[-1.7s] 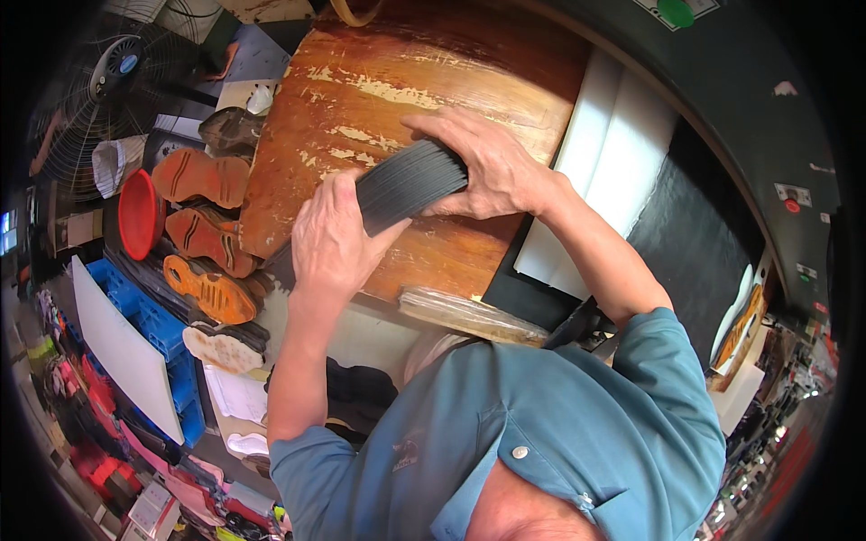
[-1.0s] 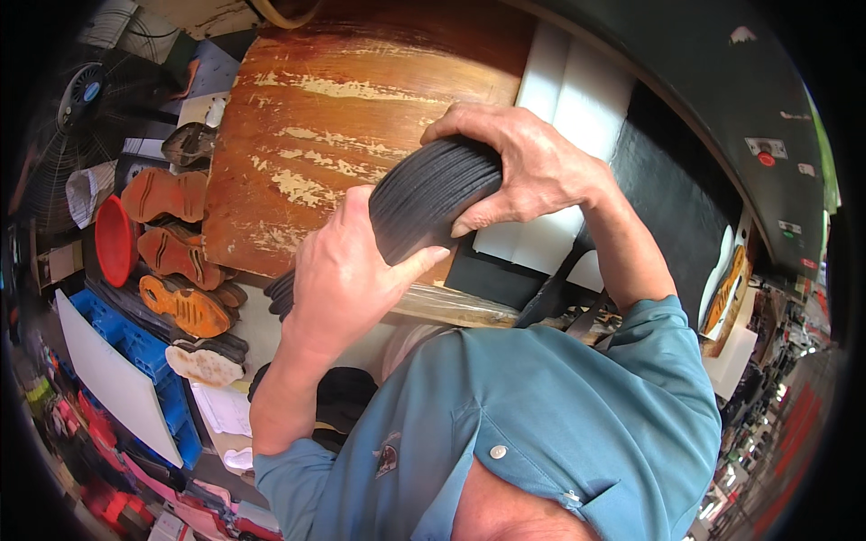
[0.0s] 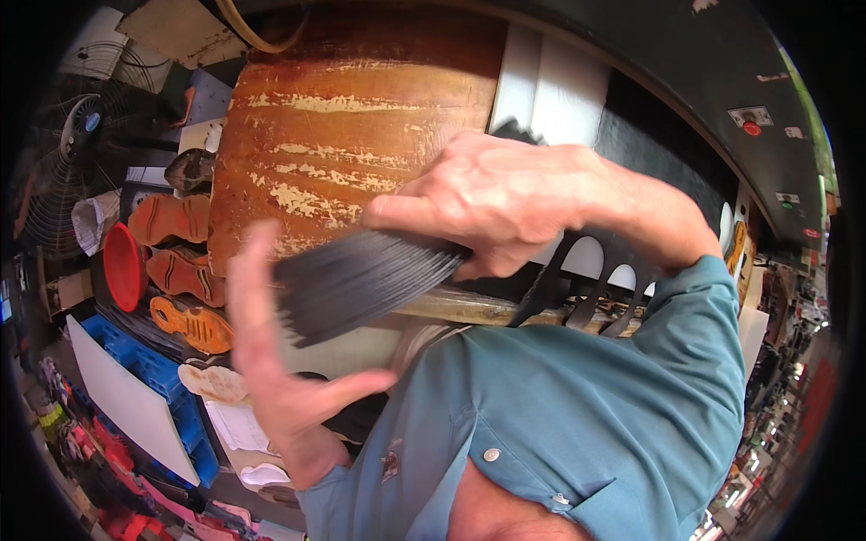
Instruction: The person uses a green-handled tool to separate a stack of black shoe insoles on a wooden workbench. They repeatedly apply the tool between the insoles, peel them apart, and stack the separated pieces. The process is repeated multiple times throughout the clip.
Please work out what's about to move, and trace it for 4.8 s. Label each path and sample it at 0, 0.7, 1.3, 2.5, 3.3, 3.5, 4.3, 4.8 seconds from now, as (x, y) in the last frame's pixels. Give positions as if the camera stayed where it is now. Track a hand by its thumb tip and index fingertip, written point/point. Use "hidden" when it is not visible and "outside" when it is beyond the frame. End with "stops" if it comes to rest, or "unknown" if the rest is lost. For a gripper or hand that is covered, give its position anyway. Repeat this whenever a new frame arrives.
stack of black slotted insoles with heel holes: (392, 264) (435, 224) (438, 223) (455, 155) (421, 245) (421, 245) (436, 211) (423, 207)
green-handled air gun with hose: hidden hidden hidden hidden (258, 183) (297, 194) (620, 269) (592, 236)
left hand: (392, 359)/(256, 235) (435, 294)/(379, 244) (409, 268)/(440, 248) (472, 266)/(413, 205) (276, 161)/(331, 139) (408, 206)/(390, 161) (397, 225)/(373, 188) (377, 223)/(350, 184)
right hand: (466, 264)/(387, 220) (463, 207)/(415, 202) (475, 264)/(482, 221) (326, 209)/(322, 194) (554, 331)/(575, 322) (502, 325)/(491, 195) (637, 266)/(635, 251) (611, 248)/(609, 235)

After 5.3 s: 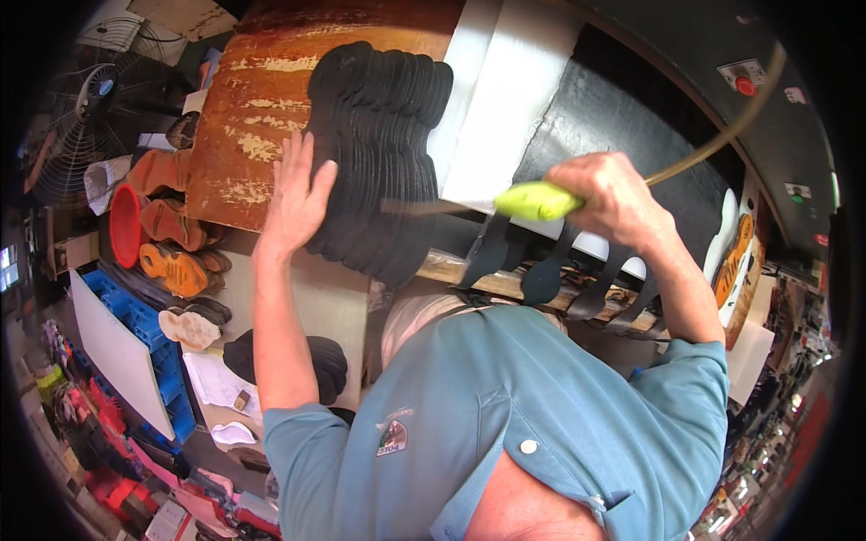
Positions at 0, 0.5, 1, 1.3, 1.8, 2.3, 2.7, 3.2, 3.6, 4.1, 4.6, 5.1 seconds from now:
stack of black slotted insoles with heel holes: (376, 160) (373, 159) (367, 156) (364, 155) (357, 154) (351, 150) (346, 147) (342, 145) (339, 144) (338, 146) (333, 142) (333, 141)
green-handled air gun with hose: (537, 202) (545, 202) (558, 184) (554, 212) (570, 194) (573, 210) (578, 217) (571, 204) (521, 207) (490, 135) (435, 105) (392, 91)
right hand: (560, 196)/(562, 184) (570, 200)/(562, 185) (575, 197)/(575, 185) (579, 204)/(582, 193) (589, 203)/(587, 192) (594, 216)/(591, 207) (595, 224)/(596, 216) (594, 214)/(587, 205) (548, 200)/(549, 191) (503, 149)/(500, 139) (450, 123)/(452, 115) (415, 103)/(413, 95)

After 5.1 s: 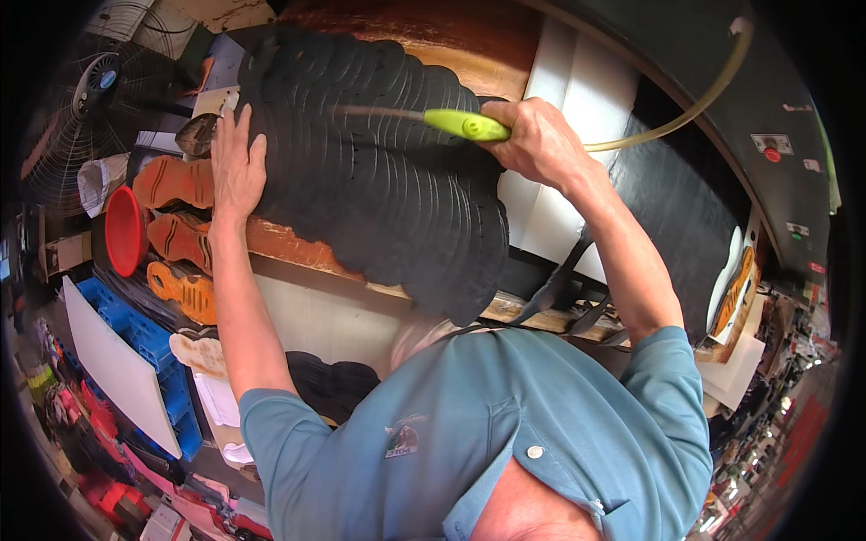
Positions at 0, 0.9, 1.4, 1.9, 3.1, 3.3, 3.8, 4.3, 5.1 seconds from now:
green-handled air gun with hose: (465, 126) (619, 217) (642, 253) (652, 283) (566, 325) (502, 297) (504, 91) (487, 169) (622, 259)
left hand: (257, 137)/(245, 107) (273, 134)/(257, 102) (290, 138)/(263, 106) (314, 138)/(281, 100) (304, 123)/(289, 94) (289, 123)/(282, 96) (288, 154)/(276, 117) (278, 137)/(264, 109) (281, 135)/(266, 105)
right hand: (489, 143)/(487, 134) (595, 197)/(594, 189) (618, 240)/(619, 234) (634, 269)/(634, 262) (580, 277)/(589, 272) (529, 226)/(539, 220) (492, 102)/(498, 90) (511, 175)/(509, 168) (635, 271)/(641, 261)

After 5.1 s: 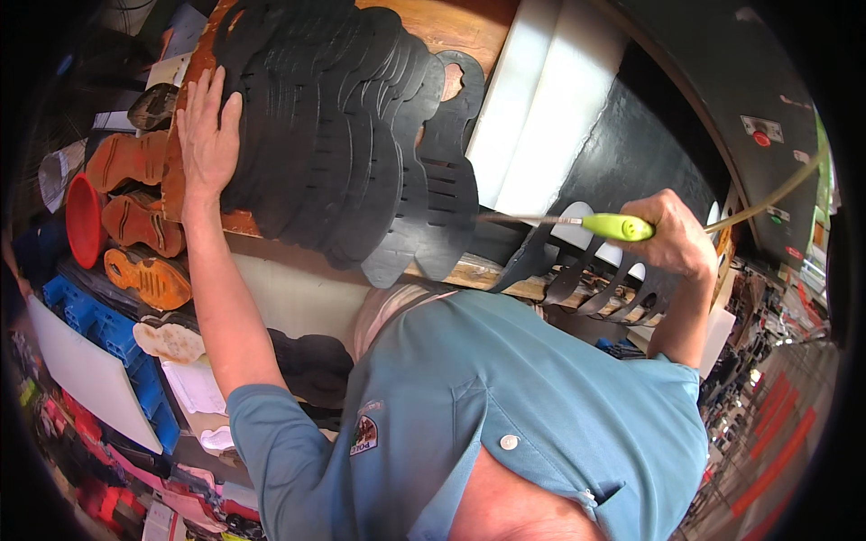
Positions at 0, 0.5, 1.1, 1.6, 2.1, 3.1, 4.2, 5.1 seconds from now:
stack of black slotted insoles with heel holes: (345, 135) (339, 131) (339, 116) (343, 112) (341, 108) (317, 106) (278, 131) (328, 146)
green-handled air gun with hose: (616, 227) (592, 198) (483, 24) outside stops
left hand: (234, 96)/(219, 66) (222, 98)/(222, 67) (254, 90)/(238, 65) (263, 84)/(245, 60) (265, 78)/(247, 55) (278, 103)/(263, 98) (290, 177)/(234, 104) (307, 201)/(245, 148)
right hand: (617, 239)/(623, 229) (583, 210)/(600, 202) (483, 45)/(495, 31) (509, 207)/(523, 195) (442, 134)/(434, 122) (342, 98)/(335, 75) (341, 178)/(261, 94) (417, 150)/(367, 55)

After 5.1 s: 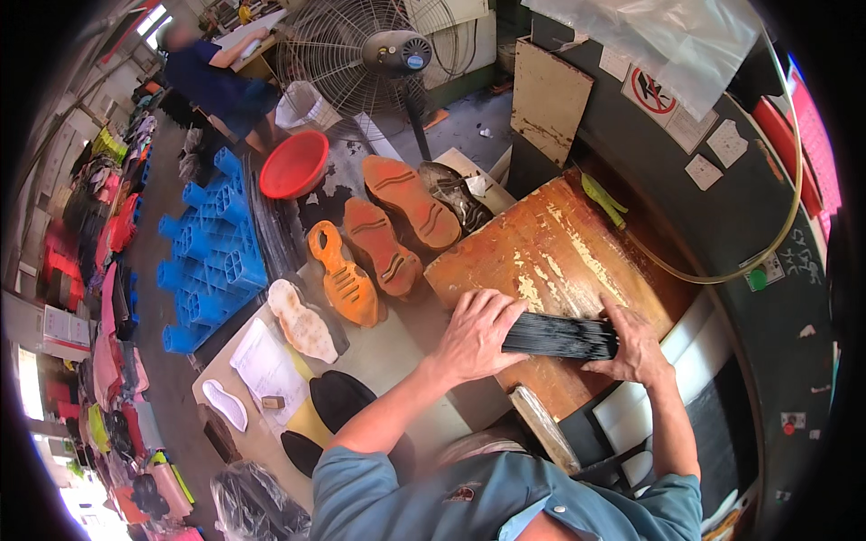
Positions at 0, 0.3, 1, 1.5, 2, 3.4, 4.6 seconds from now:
stack of black slotted insoles with heel holes: (555, 335) (556, 332) (541, 343) (535, 332) (539, 339) (527, 331) (321, 482)
left hand: (521, 355)/(526, 300) (527, 363)/(532, 298) (531, 366)/(536, 313) (524, 361)/(523, 290) (522, 362)/(521, 290) (506, 348)/(486, 303) (279, 457)/(288, 447)
right hand: (588, 371)/(603, 298) (571, 377)/(609, 291) (559, 385)/(558, 320) (552, 366)/(562, 306) (550, 378)/(567, 319) (541, 358)/(564, 323) (309, 496)/(332, 476)

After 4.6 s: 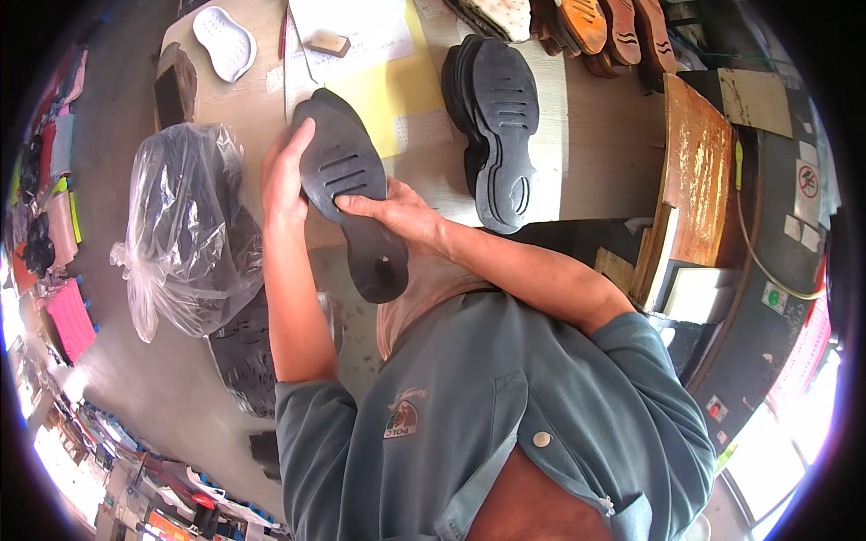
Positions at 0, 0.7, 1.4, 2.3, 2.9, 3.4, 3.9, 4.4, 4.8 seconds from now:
stack of black slotted insoles with heel holes: (349, 187) (339, 171) (339, 171) (339, 171) (339, 171) (339, 171) hidden hidden hidden
stack of wide black sole pieces: (495, 128) (495, 128) (484, 128) (474, 122) (576, 144) (717, 259) (686, 253) (685, 248) (680, 241)
left hand: (305, 119)/(317, 114) (310, 112)/(289, 107) (458, 88)/(433, 86) (412, 116)/(441, 113) (527, 94)/(538, 103) (741, 215)/(727, 224) (683, 239)/(695, 207) (673, 253)/(696, 213) (670, 241)/(693, 207)
right hand: (337, 202)/(354, 188) (374, 193)/(386, 161) (483, 108)/(505, 110) (470, 157)/(518, 109) (544, 236)/(607, 168) (712, 271)/(725, 267) (681, 287)/(663, 269) (676, 293)/(668, 283) (679, 272)/(703, 270)

